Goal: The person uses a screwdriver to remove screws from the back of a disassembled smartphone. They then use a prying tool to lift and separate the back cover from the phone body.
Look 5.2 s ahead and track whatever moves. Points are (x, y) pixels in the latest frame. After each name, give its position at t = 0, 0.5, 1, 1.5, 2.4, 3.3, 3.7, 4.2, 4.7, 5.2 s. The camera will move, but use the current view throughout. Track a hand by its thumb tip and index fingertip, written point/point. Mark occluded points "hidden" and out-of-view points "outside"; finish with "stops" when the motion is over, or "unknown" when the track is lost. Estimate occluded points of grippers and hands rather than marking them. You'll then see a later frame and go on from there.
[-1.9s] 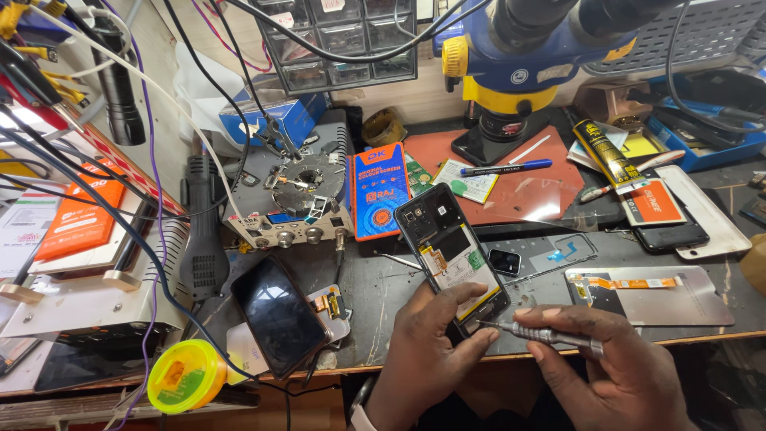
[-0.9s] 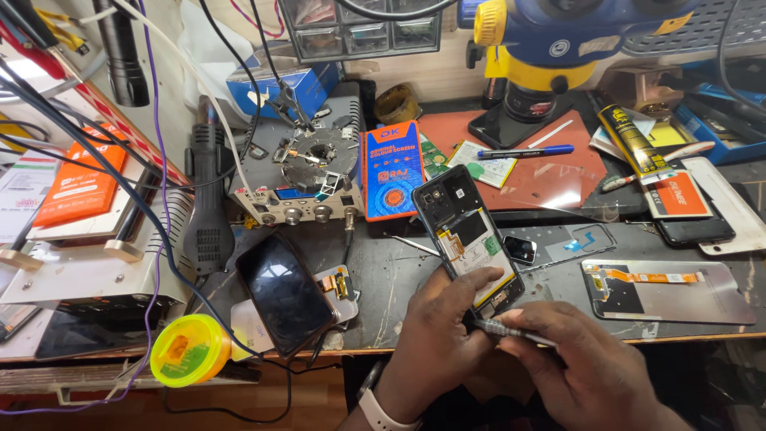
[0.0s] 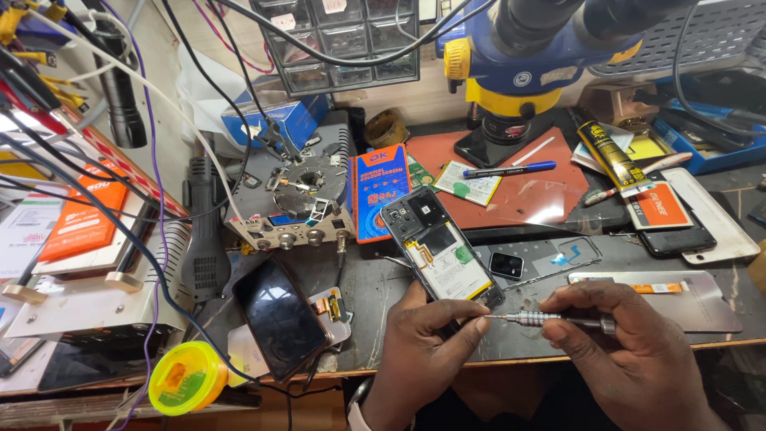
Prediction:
opened smartphone with exposed battery: (442, 256) (438, 255) (442, 253) (443, 256) (444, 254) (442, 258) (441, 257) (443, 256) (439, 254) (423, 253)
silver precision screwdriver: (553, 320) (557, 326) (557, 325) (569, 311) (522, 328) (511, 328) (508, 326) (506, 327) (514, 319) (570, 258)
left hand: (483, 326)/(483, 312) (492, 333)/(483, 318) (496, 336)/(486, 317) (492, 334)/(477, 294) (480, 329)/(476, 286) (476, 328)/(471, 279) (476, 327)/(471, 278) (478, 328)/(471, 277) (482, 324)/(470, 275) (464, 299)/(451, 272)
right hand: (560, 333)/(564, 299) (566, 340)/(571, 304) (567, 336)/(570, 302) (556, 329)/(570, 290) (514, 347)/(526, 305) (500, 348)/(509, 308) (494, 346)/(504, 304) (488, 350)/(493, 305) (502, 326)/(521, 289) (559, 269)/(582, 234)

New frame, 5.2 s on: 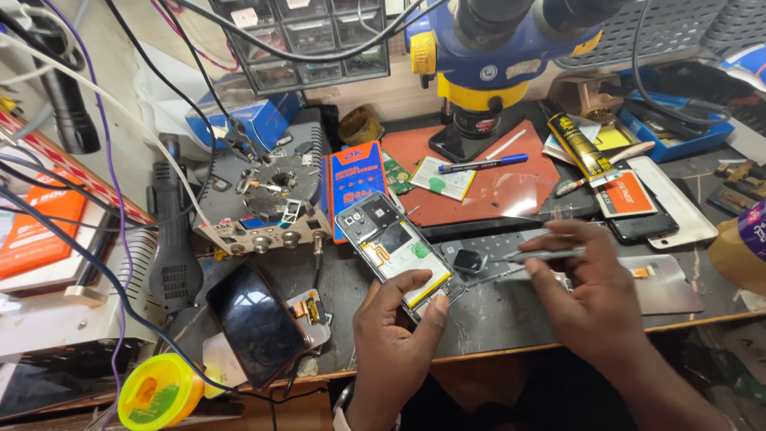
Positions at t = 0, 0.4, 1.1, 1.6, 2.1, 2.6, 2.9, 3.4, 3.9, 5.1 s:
opened smartphone with exposed battery: (400, 257) (385, 257) (382, 256) (383, 256) (395, 255) (400, 249) (402, 250) (408, 250) (410, 249) (406, 255)
silver precision screwdriver: (546, 255) (510, 241) (486, 249) (560, 252) (507, 264) (495, 260) (496, 258) (488, 257) (504, 249) (490, 296)
small black square camera cover: (468, 260) (468, 260) (458, 263) (481, 285) stops
left hand: (443, 302)/(428, 275) (427, 294)/(412, 272) (420, 291)/(408, 270) (422, 291)/(412, 268) (433, 296)/(423, 276) (442, 307)/(429, 270) (451, 313)/(434, 269) (454, 315)/(437, 270) stops
right hand: (535, 267)/(556, 231) (494, 269)/(499, 223) (467, 282)/(484, 257) (553, 267)/(559, 254) (505, 277)/(504, 264) (487, 271)/(490, 261) (492, 271)/(491, 255) (485, 271)/(489, 256) (491, 259)/(501, 245) (477, 305)/(478, 278)

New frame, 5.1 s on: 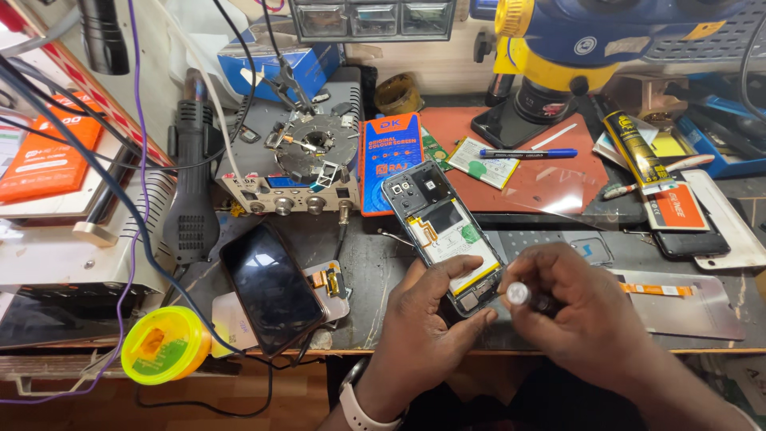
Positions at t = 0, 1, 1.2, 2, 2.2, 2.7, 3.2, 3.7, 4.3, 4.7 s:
opened smartphone with exposed battery: (444, 239) (444, 237) (440, 235) (441, 236) (438, 236) (440, 236) (442, 237) (436, 235) (416, 233) (417, 232)
silver precision screwdriver: (527, 297) (521, 272) (597, 288) (544, 313) (536, 313) (533, 311) (536, 309) (534, 303) (537, 273) (530, 266)
left hand: (493, 317)/(480, 263) (481, 318)/(478, 262) (478, 314)/(470, 257) (478, 317)/(470, 260) (478, 315)/(471, 260) (479, 315)/(471, 260) (481, 316)/(474, 259) (478, 315)/(470, 256) (471, 302)/(451, 250) (467, 302)/(452, 250)
right hand: (511, 304)/(515, 275) (501, 297)/(512, 268) (567, 295)/(571, 276) (547, 325)/(571, 305) (519, 337)/(552, 297) (521, 338)/(538, 286) (519, 327)/(536, 288) (512, 325)/(542, 268) (516, 286)/(516, 254) (503, 277)/(495, 269)

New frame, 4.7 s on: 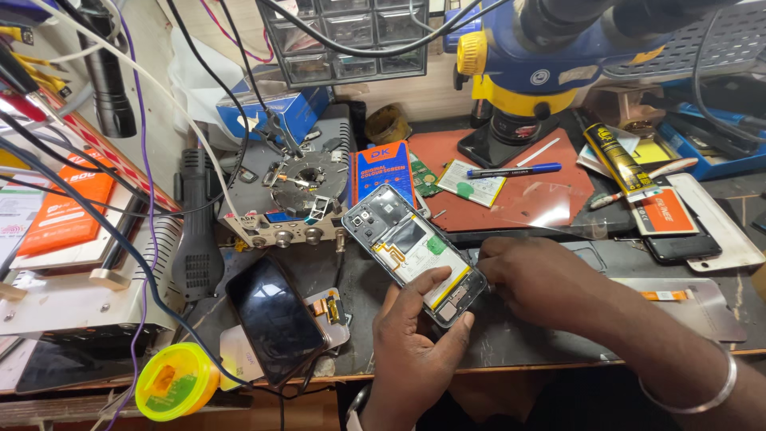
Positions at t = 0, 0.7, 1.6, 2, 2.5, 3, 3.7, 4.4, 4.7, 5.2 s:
opened smartphone with exposed battery: (414, 256) (414, 260) (416, 265) (473, 299) (478, 348) (479, 356) (480, 347) (481, 348) (479, 348) (475, 345)
silver precision screwdriver: (525, 280) (512, 269) (493, 271) (538, 255) (525, 294) (495, 292) (615, 241) (532, 273) (533, 272) (552, 282)
left hand: (466, 319)/(448, 270) (464, 318)/(444, 276) (456, 319)/(442, 287) (466, 339)/(425, 250) (465, 302)/(474, 314) (474, 306)/(478, 308) (464, 305)/(460, 253) (469, 304)/(468, 254) (468, 303)/(466, 253) (476, 309)/(473, 293)
right hand: (502, 292)/(493, 284) (510, 277)/(492, 263) (497, 285)/(490, 264) (510, 262)/(514, 261) (504, 300)/(504, 282) (488, 299)/(477, 282) (588, 241)/(584, 237) (519, 284)/(535, 262) (520, 286)/(535, 261) (555, 289)/(570, 270)

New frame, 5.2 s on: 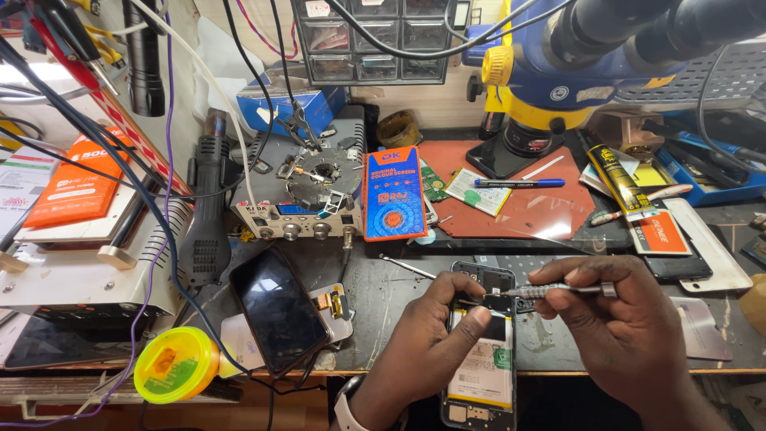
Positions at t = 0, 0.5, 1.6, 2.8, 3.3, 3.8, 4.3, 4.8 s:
opened smartphone with exposed battery: (481, 347) (481, 346) (483, 347) (483, 351) (485, 357) (482, 352) (459, 329) (343, 365)
silver precision screwdriver: (558, 291) (551, 302) (544, 304) (499, 271) (502, 268) (490, 272) (592, 223) (429, 279)
left hand: (484, 313)/(480, 297) (480, 315)/(480, 313) (489, 326)/(476, 288) (478, 333)/(462, 258) (482, 333)/(474, 261) (479, 333)/(475, 259) (448, 302)/(424, 238) (319, 332)/(294, 267)
right hand: (560, 298)/(576, 281) (554, 313)/(568, 292) (555, 315)/(568, 291) (491, 290)/(491, 255) (487, 288)/(501, 248) (493, 291)/(492, 251) (574, 242)/(599, 172) (437, 294)/(422, 271)

